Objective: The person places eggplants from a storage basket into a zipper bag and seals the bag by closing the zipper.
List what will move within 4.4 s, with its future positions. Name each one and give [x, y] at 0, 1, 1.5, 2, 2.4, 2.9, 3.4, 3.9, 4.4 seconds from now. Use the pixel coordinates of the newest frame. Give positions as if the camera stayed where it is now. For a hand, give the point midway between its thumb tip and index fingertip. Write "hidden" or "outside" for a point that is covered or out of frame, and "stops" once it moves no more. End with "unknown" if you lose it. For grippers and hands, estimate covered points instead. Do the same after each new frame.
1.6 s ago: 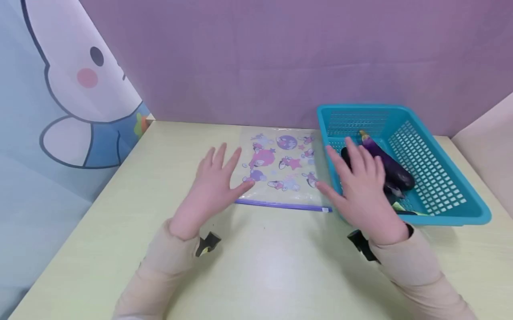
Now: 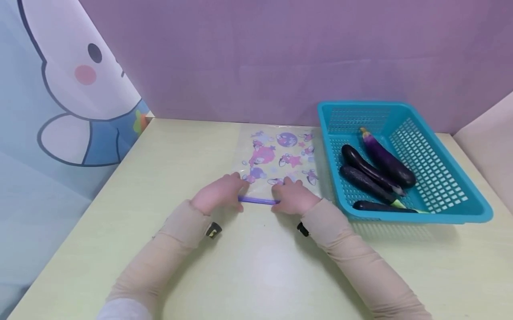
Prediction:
left hand: [243, 201] [245, 196] [246, 193] [247, 193] [247, 191] [247, 183] [251, 173] [252, 164] [253, 159]
right hand: [271, 202] [275, 195] [278, 194] [276, 184] [272, 173] [272, 172] [274, 173] [262, 188] [264, 206]

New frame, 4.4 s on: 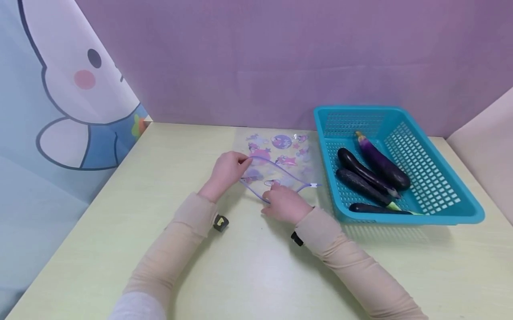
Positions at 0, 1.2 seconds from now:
right hand: [262, 209] [272, 196]

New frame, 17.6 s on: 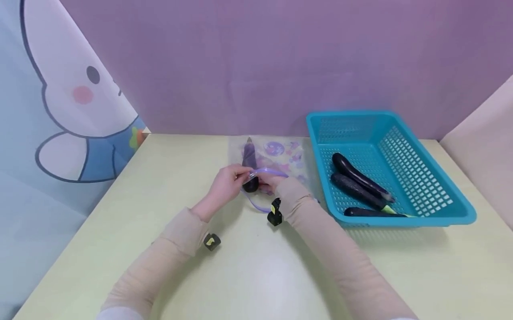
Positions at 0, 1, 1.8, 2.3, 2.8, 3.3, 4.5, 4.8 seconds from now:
plump purple eggplant: [250, 166] [246, 166] [240, 166] stops
right hand: [249, 176] [249, 179] [245, 182] [240, 183] [246, 183] [248, 185] [261, 184] [267, 181]

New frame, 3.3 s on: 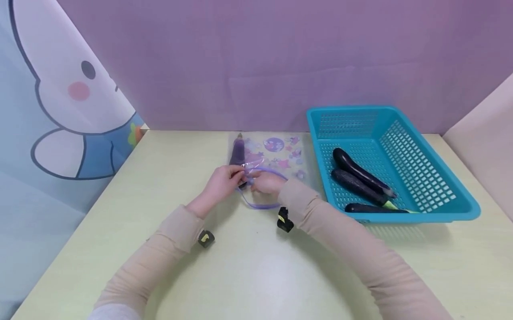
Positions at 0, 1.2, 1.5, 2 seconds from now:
right hand: [248, 182] [260, 181] [266, 177] unknown

